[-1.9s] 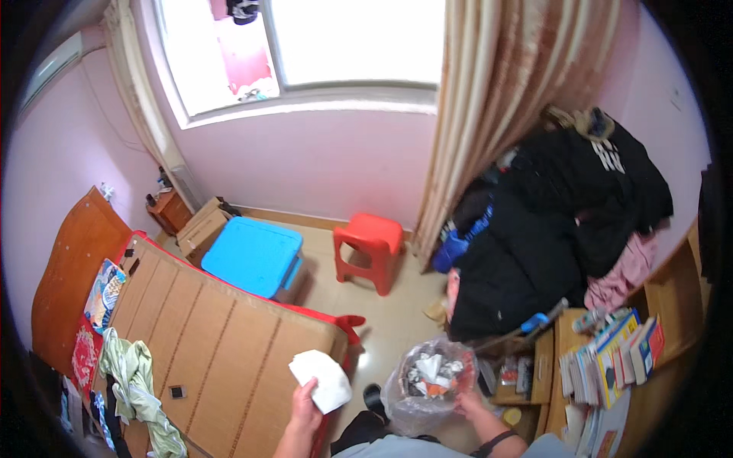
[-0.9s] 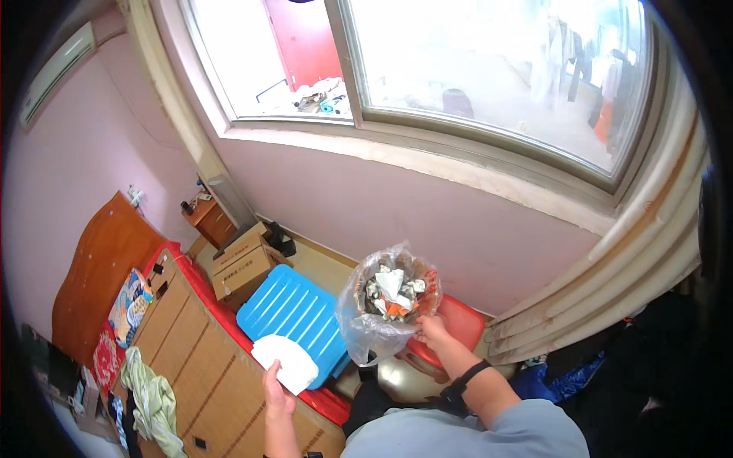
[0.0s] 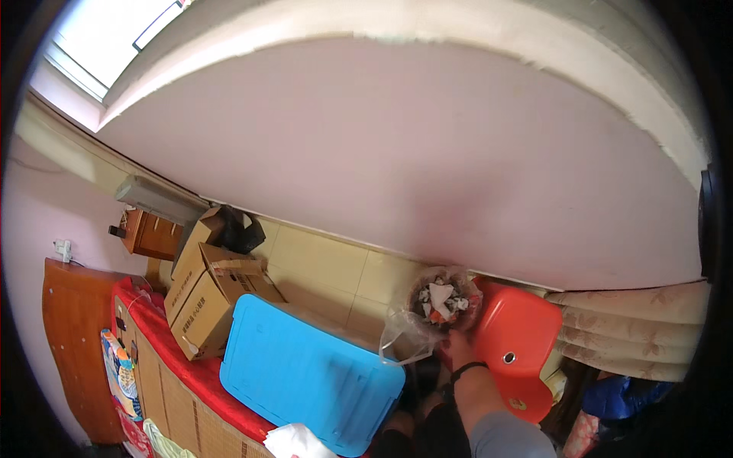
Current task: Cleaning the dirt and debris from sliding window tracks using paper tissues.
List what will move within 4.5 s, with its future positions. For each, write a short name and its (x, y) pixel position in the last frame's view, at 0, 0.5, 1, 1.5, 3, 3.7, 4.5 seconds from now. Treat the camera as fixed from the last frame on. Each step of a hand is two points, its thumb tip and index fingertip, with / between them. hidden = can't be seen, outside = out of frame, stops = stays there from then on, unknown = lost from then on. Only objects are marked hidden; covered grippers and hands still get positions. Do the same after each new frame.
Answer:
stack of white tissues: (298, 443) (303, 438) outside outside (97, 121) (87, 153) (79, 107)
left hand: (295, 457)/(297, 446) (293, 443)/(293, 422) outside/(318, 437) (124, 436)/(366, 342) (86, 143)/(110, 131) (61, 144)/(82, 130) (76, 124)/(87, 117)
right hand: (449, 329)/(447, 327) (451, 345)/(450, 344) (540, 360)/(532, 347) unknown

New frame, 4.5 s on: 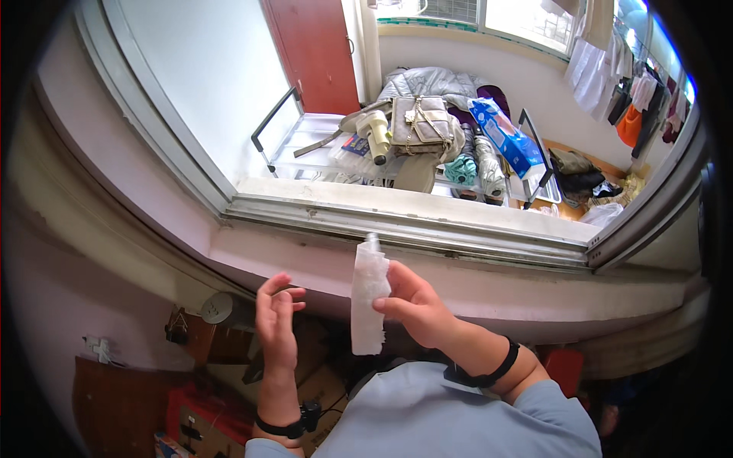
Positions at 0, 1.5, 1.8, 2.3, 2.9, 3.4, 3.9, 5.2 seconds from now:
stack of white tissues: (369, 298) (341, 306) (305, 289) (315, 303) (342, 283) (343, 277) (367, 273) (338, 323)
left hand: (290, 294)/(291, 277) (299, 296)/(312, 280) (214, 296)/(228, 278) (278, 298)/(286, 281) (313, 291)/(334, 281) (325, 291)/(340, 278) (277, 277)/(289, 261) (319, 305)/(345, 281)
right hand: (379, 302)/(365, 268) (364, 284)/(351, 268) (390, 244)/(380, 226) (342, 272)/(340, 250) (343, 297)/(345, 265) (349, 295)/(345, 266) (357, 255)/(349, 248) (386, 260)/(383, 257)

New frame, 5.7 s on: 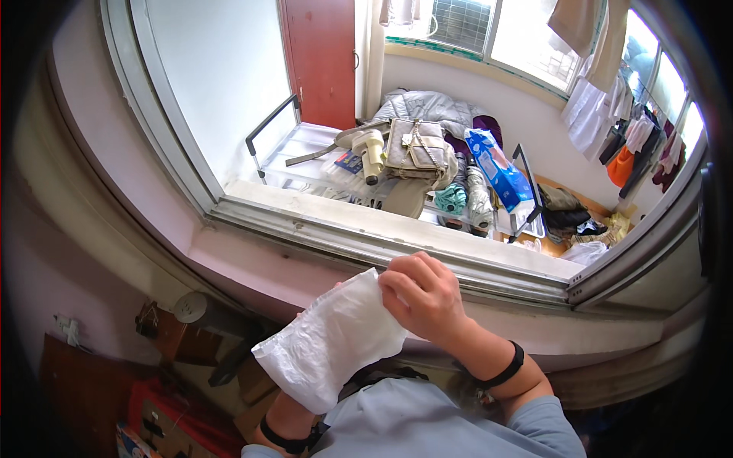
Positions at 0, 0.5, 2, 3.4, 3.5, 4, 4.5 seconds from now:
stack of white tissues: (331, 340) (339, 345) (335, 342) (326, 325) (328, 323) (343, 341) (348, 348)
left hand: (324, 310)/(353, 289) (315, 314)/(352, 297) (324, 316)/(353, 302) (300, 296)/(337, 279) (306, 295)/(338, 278) (316, 313)/(353, 295) (321, 317)/(365, 311)
right hand: (390, 287)/(390, 284) (397, 296)/(399, 295) (381, 302)/(385, 286) (381, 314)/(381, 287) (375, 317)/(375, 291) (385, 324)/(386, 300) (388, 336)/(380, 323)

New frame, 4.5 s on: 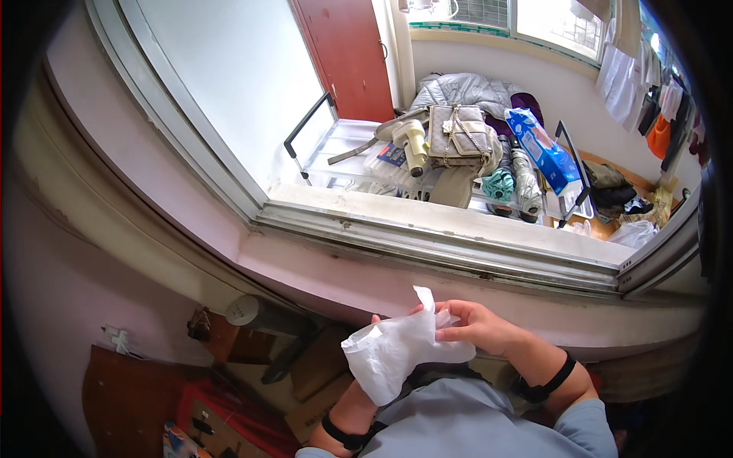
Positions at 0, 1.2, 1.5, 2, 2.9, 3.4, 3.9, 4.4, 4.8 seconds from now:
stack of white tissues: (399, 347) (399, 304) (400, 302) (400, 308) (365, 304) (402, 338) (356, 343) (395, 345) (400, 345)
small piece of white tissue: hidden hidden hidden hidden (441, 267) (387, 281) (380, 314) (390, 309) (397, 304)
left hand: (371, 317)/(415, 308) (336, 315)/(386, 293) (354, 317)/(379, 296) (358, 296)/(375, 299) (337, 288)/(323, 267) (386, 321)/(394, 306) (331, 329)/(366, 296) (380, 321)/(384, 306) (392, 323)/(392, 309)
right hand: (438, 334)/(430, 320) (447, 299)/(440, 290) (448, 291)/(445, 286) (440, 289)/(444, 270) (450, 282)/(436, 260) (400, 301)/(380, 267) (397, 319)/(381, 291) (403, 305)/(396, 300) (402, 315)/(406, 298)

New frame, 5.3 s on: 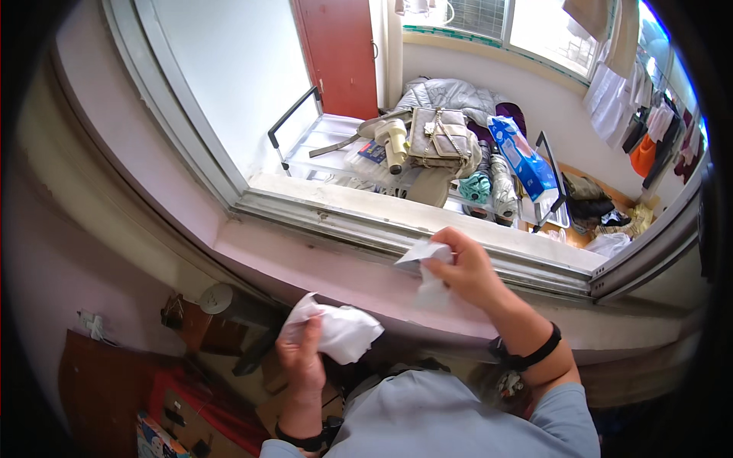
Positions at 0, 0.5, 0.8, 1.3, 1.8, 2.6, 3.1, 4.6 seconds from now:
stack of white tissues: (337, 329) (322, 337) (320, 342) (339, 336) (344, 340) (324, 335) (322, 340) (333, 344)
small piece of white tissue: (427, 266) (417, 318) (460, 320) (538, 297) (476, 251) (440, 274) (457, 278) (457, 282)
left hand: (315, 320)/(315, 308) (296, 329)/(296, 318) (294, 329)/(297, 322) (316, 324)/(318, 317) (321, 330)/(321, 322) (303, 325)/(304, 319) (300, 331)/(302, 323) (309, 337)/(311, 328)
right hand: (428, 264)/(430, 252) (447, 308)/(431, 297) (471, 330)/(458, 324) (546, 301)/(538, 293) (491, 256)/(474, 247) (457, 277)/(446, 273) (478, 282)/(464, 277) (471, 279)/(466, 276)

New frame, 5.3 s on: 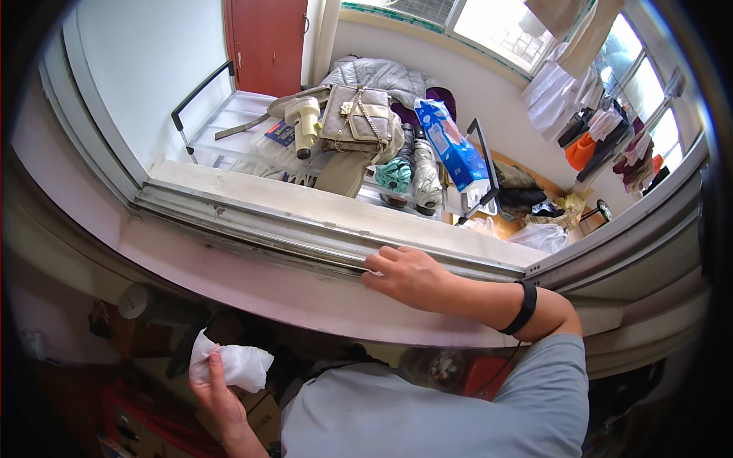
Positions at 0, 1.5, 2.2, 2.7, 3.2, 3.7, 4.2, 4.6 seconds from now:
stack of white tissues: (234, 365) (232, 366) (238, 357) (239, 353) (245, 352) (310, 351) (400, 366) (429, 360)
small piece of white tissue: (373, 274) (368, 273) (389, 273) (396, 272) (426, 274) (509, 364) hidden hidden
left hand: (211, 358)/(213, 347) (207, 357)/(211, 348) (214, 348)/(218, 340) (214, 345)/(218, 336) (225, 344)/(226, 333) (297, 343)/(301, 331) (400, 364)/(406, 343) (430, 363)/(430, 349)
right hand: (385, 285)/(381, 281) (385, 283)/(384, 280) (397, 277)/(392, 271) (405, 273)/(401, 264) (432, 277)/(424, 266) (510, 374)/(511, 362) (466, 406)/(465, 408) (491, 373)/(487, 371)

